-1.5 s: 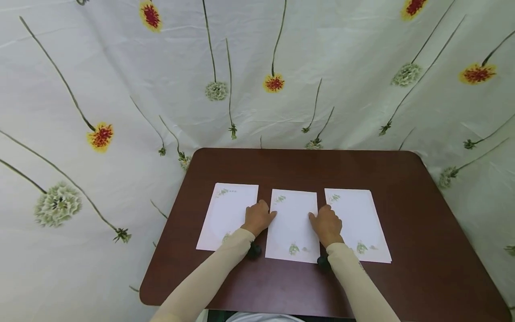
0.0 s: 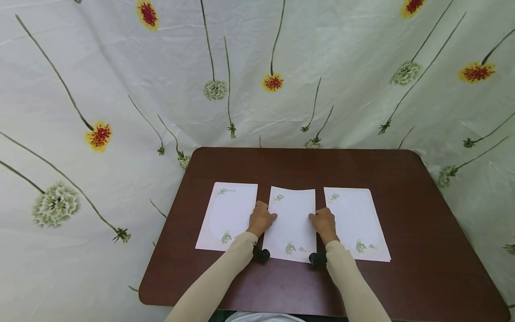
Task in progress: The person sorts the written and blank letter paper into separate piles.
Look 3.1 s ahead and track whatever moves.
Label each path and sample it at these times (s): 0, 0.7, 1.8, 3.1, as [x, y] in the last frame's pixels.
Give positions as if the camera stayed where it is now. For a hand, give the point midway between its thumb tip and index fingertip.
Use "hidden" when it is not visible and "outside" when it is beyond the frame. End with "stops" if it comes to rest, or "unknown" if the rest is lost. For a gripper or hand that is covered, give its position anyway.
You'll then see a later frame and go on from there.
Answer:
blank letter paper with green floral corners: [291, 224] [301, 221] [355, 220] [356, 223]
left hand: [261, 211] [268, 205] [315, 205] [314, 209]
right hand: [304, 214] [313, 209] [366, 209] [366, 213]

